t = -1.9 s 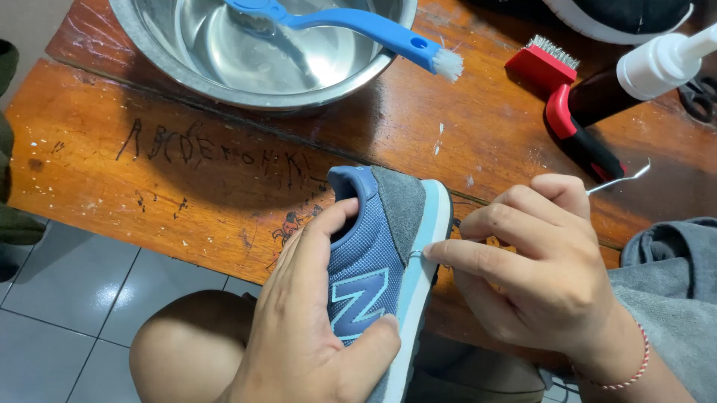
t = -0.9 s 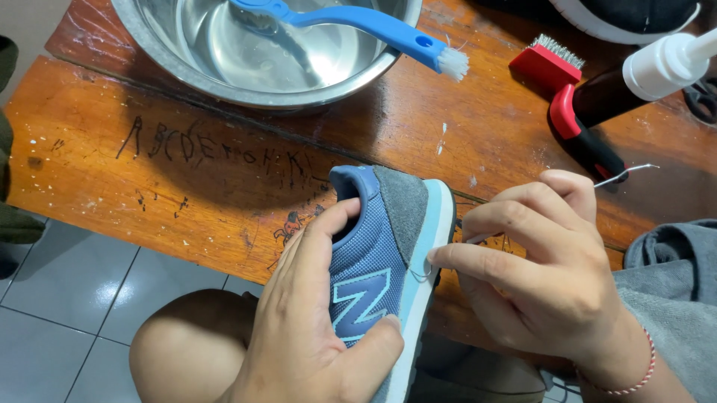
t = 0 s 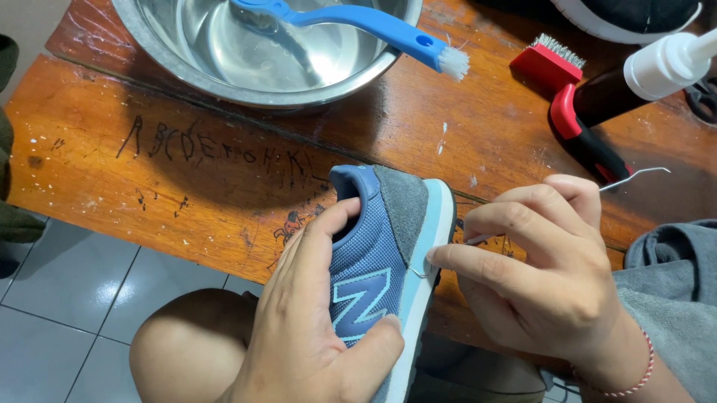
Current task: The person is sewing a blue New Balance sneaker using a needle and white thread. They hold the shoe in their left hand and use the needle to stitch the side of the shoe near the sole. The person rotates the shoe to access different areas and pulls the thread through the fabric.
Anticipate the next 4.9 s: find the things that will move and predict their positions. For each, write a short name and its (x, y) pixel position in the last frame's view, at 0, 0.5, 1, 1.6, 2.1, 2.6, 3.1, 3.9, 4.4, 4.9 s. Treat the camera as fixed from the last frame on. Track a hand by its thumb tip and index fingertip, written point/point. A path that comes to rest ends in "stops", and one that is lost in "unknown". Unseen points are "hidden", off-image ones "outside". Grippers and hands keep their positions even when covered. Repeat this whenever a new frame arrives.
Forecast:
blue New Balance sneaker: (372, 309) (372, 308) (372, 308) (371, 308) (371, 308) (372, 308) (369, 306) (370, 306) (374, 310) (384, 319)
hooked metal needle tool: (538, 214) (536, 213) (537, 214) (551, 218) (546, 217) (543, 218) (542, 218) (533, 218) (513, 232) (507, 268)
left hand: (380, 322)/(351, 199) (380, 323)/(354, 198) (380, 322)/(353, 197) (381, 321)/(353, 199) (378, 322)/(352, 198) (380, 321)/(352, 199) (377, 318)/(350, 196) (377, 318)/(349, 197) (382, 323)/(355, 201) (397, 332)/(368, 208)
right hand: (468, 240)/(433, 261) (465, 241)/(436, 262) (465, 240)/(436, 261) (463, 243)/(437, 260) (474, 240)/(439, 260) (468, 242)/(436, 259) (460, 239)/(434, 254) (468, 234)/(442, 243) (429, 273)/(423, 252) (418, 284)/(423, 277)

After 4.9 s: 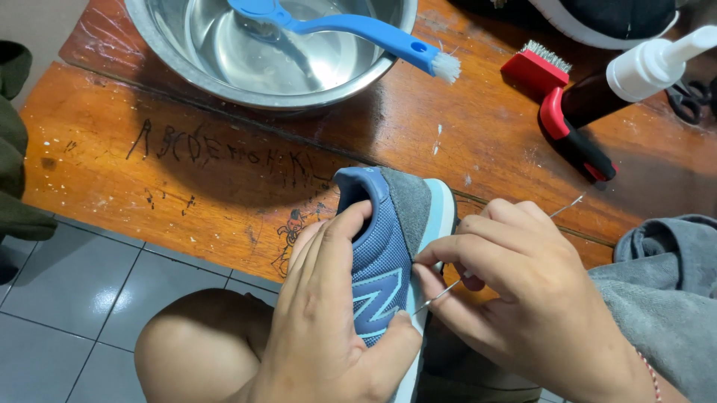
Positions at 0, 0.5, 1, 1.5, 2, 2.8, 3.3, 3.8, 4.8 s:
blue New Balance sneaker: (383, 305) (381, 306) (380, 301) (380, 305) (377, 301) (377, 297) (408, 317) outside (445, 388)
hooked metal needle tool: (499, 255) (479, 255) (482, 248) (541, 239) (507, 306) (507, 344) hidden hidden outside
left hand: (396, 318)/(367, 201) (391, 316)/(359, 200) (391, 314)/(359, 197) (393, 314)/(358, 200) (396, 294)/(357, 202) (396, 285)/(364, 208) (396, 381)/(356, 402) outside outside
right hand: (416, 273)/(420, 265) (449, 276)/(455, 283) (418, 263)/(421, 249) (483, 232)/(486, 259) (464, 329)/(421, 259) (469, 340)/(445, 324) (565, 368)/(522, 270) outside outside/(497, 371)

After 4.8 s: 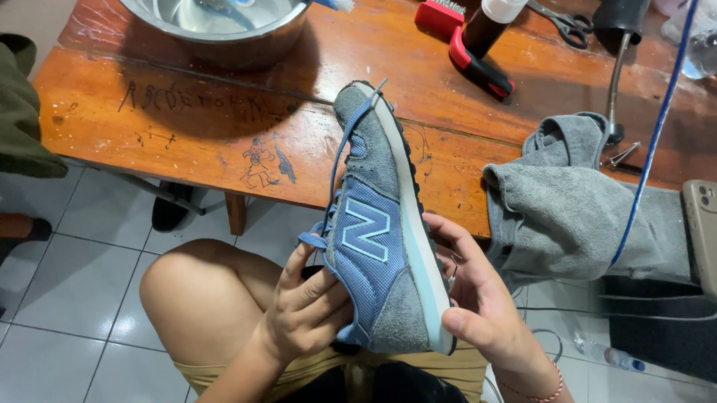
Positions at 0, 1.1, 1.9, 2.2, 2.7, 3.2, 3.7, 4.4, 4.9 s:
blue New Balance sneaker: (379, 229) (338, 143) (364, 115) (457, 152) (420, 167) (421, 168) (427, 159) (444, 160) (406, 167)
hooked metal needle tool: (454, 269) (462, 85) (464, 196) hidden hidden hidden hidden (590, 166) (505, 244)
left hand: (349, 307)/(357, 304) (349, 134)/(333, 62) (355, 86)/outside (339, 111)/(300, 37) (364, 259)/(333, 144) (359, 256)/(324, 146) (358, 259)/(322, 143) (340, 280)/(323, 136) (284, 133)/(301, 86)
right hand: (446, 315)/(420, 218) (424, 109)/(406, 115) (423, 205)/(403, 187) (566, 134)/(557, 87) (575, 118)/(514, 127) (577, 116)/(535, 127) (569, 149)/(516, 129) (596, 130)/(545, 106) (432, 288)/(469, 224)

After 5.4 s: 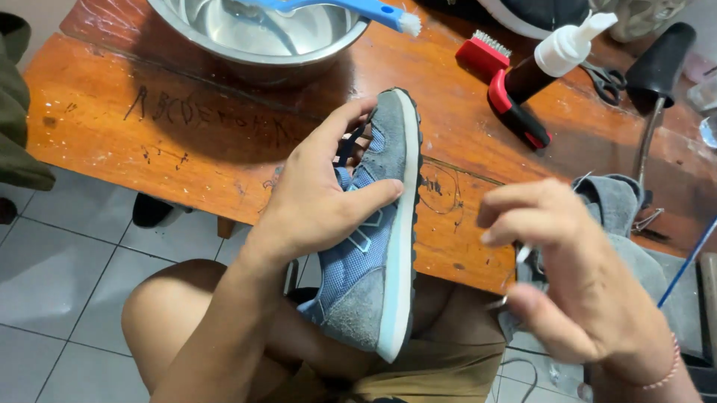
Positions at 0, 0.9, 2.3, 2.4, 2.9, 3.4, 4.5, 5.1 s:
blue New Balance sneaker: (372, 229) (362, 159) (356, 148) stops
hooked metal needle tool: (532, 246) (484, 129) (471, 127) (469, 127) (473, 135) stops
left hand: (394, 186)/(376, 102) (370, 161)/(363, 66) (363, 154)/(358, 67) stops
right hand: (518, 287)/(490, 242) (422, 155)/(420, 172) (418, 151)/(411, 169) (416, 154)/(409, 172) (406, 168)/(411, 181) (406, 166)/(413, 180) (406, 164)/(412, 174) (406, 165)/(415, 174)

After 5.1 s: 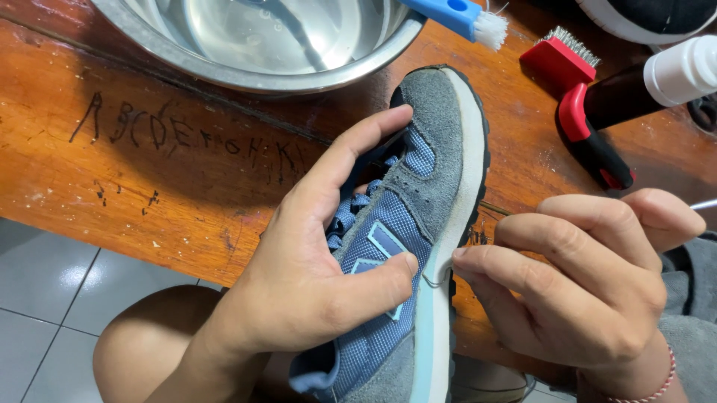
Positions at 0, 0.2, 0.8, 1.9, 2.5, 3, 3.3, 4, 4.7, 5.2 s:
blue New Balance sneaker: (399, 241) (399, 240) (401, 241) (402, 242) (402, 241) (402, 243) (403, 248) (410, 248) stops
hooked metal needle tool: (583, 235) (584, 235) (584, 232) (590, 233) (591, 231) (616, 213) (604, 221) (603, 238) (610, 249) (612, 256)
left hand: (411, 255)/(409, 111) (409, 254)/(407, 112) (410, 257)/(412, 111) (413, 255)/(412, 111) (412, 255)/(413, 111) (418, 257)/(417, 112) (417, 263)/(418, 117) (426, 268)/(420, 120) (424, 267)/(423, 121) (428, 269)/(425, 124)
right hand: (463, 254)/(473, 262) (466, 252)/(470, 260) (471, 261)/(479, 269) (476, 252)/(480, 265) (473, 246)/(470, 257) (487, 230)/(494, 241) (471, 258)/(485, 259) (471, 260)/(489, 274) (470, 263)/(495, 276) (477, 267)/(499, 286)

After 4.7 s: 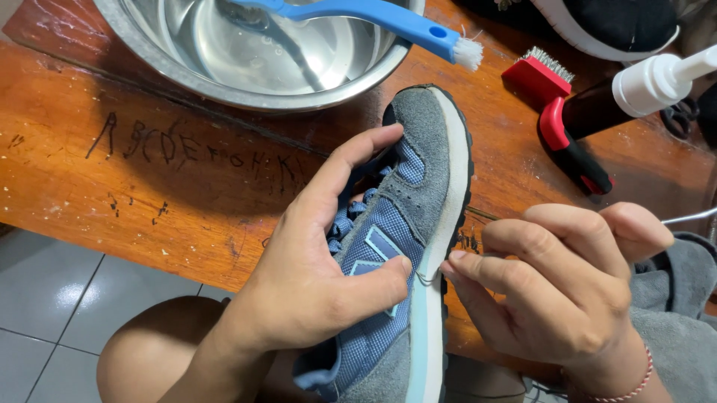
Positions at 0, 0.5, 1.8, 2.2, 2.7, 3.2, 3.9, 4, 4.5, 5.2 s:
hooked metal needle tool: (574, 241) (575, 247) (573, 236) (576, 241) (579, 245) (570, 225) (575, 233) stops
right hand: (450, 259)/(474, 271) (457, 262)/(478, 280) (458, 253)/(478, 274) (457, 259)/(475, 274) (460, 259)/(472, 274) (460, 249)/(480, 254) (459, 257)/(477, 272) (460, 256)/(478, 272) (456, 257)/(476, 273) (452, 264)/(469, 271)

